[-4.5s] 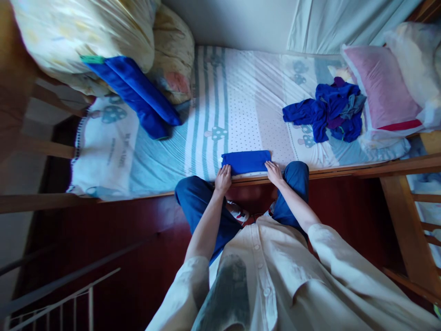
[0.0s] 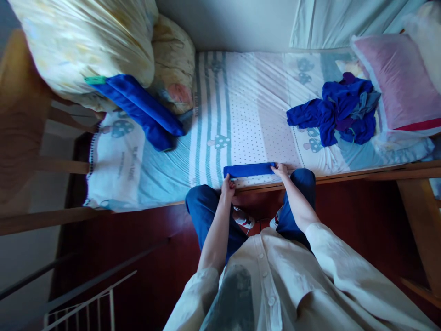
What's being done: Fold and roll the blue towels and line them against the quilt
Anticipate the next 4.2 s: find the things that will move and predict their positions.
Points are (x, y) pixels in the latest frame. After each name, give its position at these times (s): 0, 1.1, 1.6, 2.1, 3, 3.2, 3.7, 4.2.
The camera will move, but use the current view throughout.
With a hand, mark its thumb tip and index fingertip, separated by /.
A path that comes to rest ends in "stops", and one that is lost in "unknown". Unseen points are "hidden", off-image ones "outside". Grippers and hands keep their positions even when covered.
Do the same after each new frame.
blue towel: (250, 169) (230, 150) (188, 134) (140, 118) (141, 124) (139, 121) (145, 127) (145, 127)
left hand: (229, 171)/(226, 180) (218, 146)/(210, 139) (182, 143)/(169, 133) (165, 141)/(149, 136) (168, 143)/(146, 138) (169, 145)/(136, 142) (219, 167)/(218, 156) (251, 180)/(255, 170)
right hand: (271, 167)/(274, 169) (217, 152)/(218, 137) (162, 127)/(171, 119) unknown

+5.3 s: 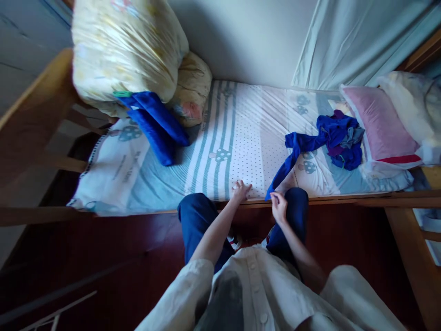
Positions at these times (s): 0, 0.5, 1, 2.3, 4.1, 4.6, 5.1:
blue towel: (289, 161) (270, 183) (266, 197) (256, 215) (94, 297) (76, 268) (185, 181)
left hand: (247, 198)/(251, 185) (257, 243)/(259, 232) (252, 241)/(257, 238) (236, 266)/(250, 259) unknown
right hand: (272, 195)/(269, 196) (269, 220)/(266, 219) (254, 246)/(257, 237) (238, 271)/(245, 260) (293, 298)/(296, 298) (308, 244)/(300, 237) (358, 160)/(357, 156)

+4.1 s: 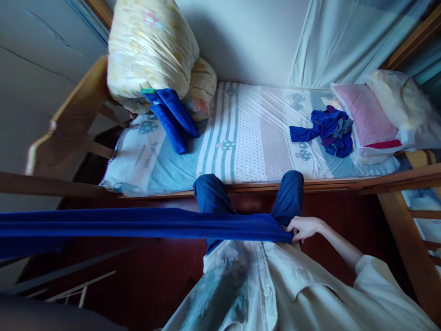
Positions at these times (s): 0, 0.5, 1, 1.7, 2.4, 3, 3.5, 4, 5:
blue towel: (148, 223) (139, 199) (205, 153) (243, 159) (246, 132) (250, 157) (249, 161) stops
right hand: (291, 244)/(294, 245) (300, 193)/(295, 195) (336, 129)/(336, 128) (330, 138)/(333, 138) (317, 139)/(314, 136) (300, 170)/(298, 171) (299, 173)/(295, 173) (294, 174)/(292, 176) (267, 162)/(264, 156)

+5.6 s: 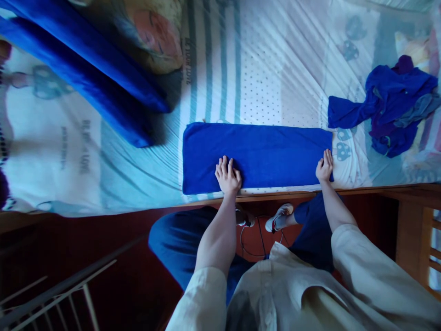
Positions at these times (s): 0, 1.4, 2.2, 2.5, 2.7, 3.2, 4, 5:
left hand: (235, 169)/(232, 158) (201, 163)/(206, 153) (194, 118)/(196, 120) (210, 128)/(210, 117) (216, 142)/(210, 127) (249, 158)/(249, 145) (247, 157)/(245, 144) (248, 157)/(245, 145)
right hand: (323, 158)/(323, 149) (253, 163)/(255, 150) (253, 163)/(255, 150) (253, 163)/(255, 150) (253, 163)/(254, 150) (253, 163)/(254, 151) (293, 140)/(296, 129) (337, 118)/(341, 116)

